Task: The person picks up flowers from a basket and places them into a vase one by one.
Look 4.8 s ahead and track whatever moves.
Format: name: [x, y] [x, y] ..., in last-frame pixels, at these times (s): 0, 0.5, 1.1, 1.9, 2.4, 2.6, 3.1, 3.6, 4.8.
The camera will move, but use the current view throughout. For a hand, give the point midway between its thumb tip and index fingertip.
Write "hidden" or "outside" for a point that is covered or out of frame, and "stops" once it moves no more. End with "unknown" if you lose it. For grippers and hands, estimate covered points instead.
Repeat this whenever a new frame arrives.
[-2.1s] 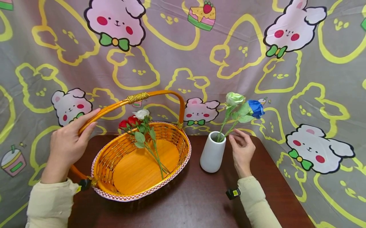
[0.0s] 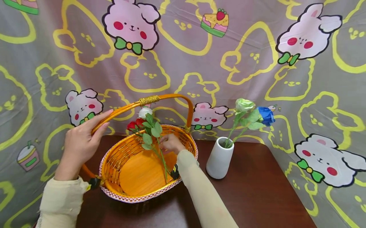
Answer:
white rose: [153, 130] [154, 128] [158, 131] [167, 131] [176, 130] [174, 130] [177, 129] [178, 137] [228, 121]
right hand: [158, 145] [157, 141] [159, 144] [170, 144] [171, 147] [171, 149] [175, 155] [180, 166] [211, 147]

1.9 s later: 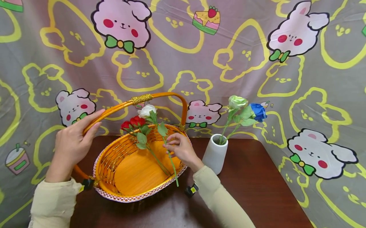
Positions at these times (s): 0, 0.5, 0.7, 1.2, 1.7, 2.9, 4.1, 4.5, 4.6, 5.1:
white rose: [160, 130] [169, 129] [167, 128] [170, 127] [171, 135] [220, 118] [272, 114] [279, 115] [281, 114] [291, 116]
left hand: [101, 117] [101, 117] [101, 117] [101, 117] [101, 117] [101, 117] [98, 117] [148, 145] [170, 159] [210, 165]
right hand: [164, 143] [166, 146] [166, 148] [170, 153] [175, 164] [206, 144] [239, 133] [245, 133] [246, 132] [253, 133]

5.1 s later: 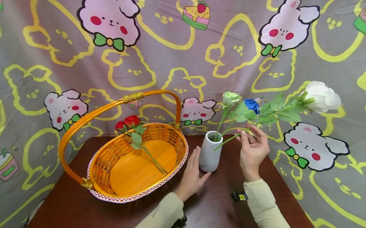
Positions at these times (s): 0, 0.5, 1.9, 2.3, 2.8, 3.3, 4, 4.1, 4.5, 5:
white rose: [281, 111] [285, 111] [283, 106] [288, 107] [271, 105] [255, 105] [245, 104] [246, 105] [243, 107] [245, 111]
left hand: [205, 162] [206, 153] stops
right hand: [246, 129] [249, 128] [246, 123] [247, 122] [238, 125] [231, 127] [226, 129] [226, 130] [223, 132] [224, 134]

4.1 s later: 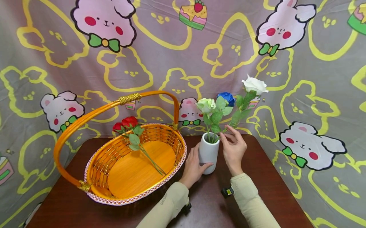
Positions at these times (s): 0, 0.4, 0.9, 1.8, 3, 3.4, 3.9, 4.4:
white rose: [244, 104] [241, 107] [243, 111] [240, 112] [242, 115] stops
left hand: [206, 153] [206, 153] [206, 153] [206, 153] [171, 144] [75, 121] [71, 129] [72, 131]
right hand: [224, 130] [221, 132] [222, 134] [218, 139] [214, 160] [180, 158] [156, 141] [148, 143]

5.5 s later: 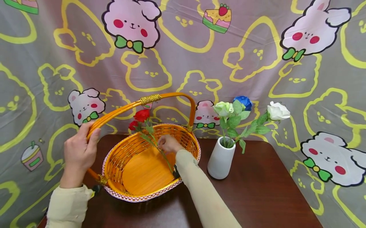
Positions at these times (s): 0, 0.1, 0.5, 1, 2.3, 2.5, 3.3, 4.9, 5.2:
large red rose: [149, 129] [150, 127] [151, 123] [153, 121] [153, 129] [163, 137] [210, 138] [274, 131] [285, 131]
left hand: [97, 126] [96, 126] [97, 126] [97, 126] [98, 126] [97, 126] [98, 126] [115, 138] [199, 163]
right hand: [157, 146] [157, 144] [156, 139] [156, 131] [158, 152] [169, 160] [205, 160] [249, 146] [257, 145]

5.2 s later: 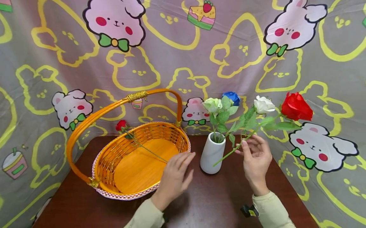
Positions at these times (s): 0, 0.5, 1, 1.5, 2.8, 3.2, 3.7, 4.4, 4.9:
large red rose: [271, 123] [276, 124] [280, 124] [285, 124] [279, 121] [270, 121] [260, 119] [257, 120] [256, 125]
left hand: [190, 160] [209, 149] [211, 150] [212, 151] [211, 151] [212, 152] [211, 152] [196, 164] [84, 140]
right hand: [246, 139] [251, 139] [255, 138] [258, 135] [251, 129] [244, 131] [235, 132] [232, 133] [229, 136]

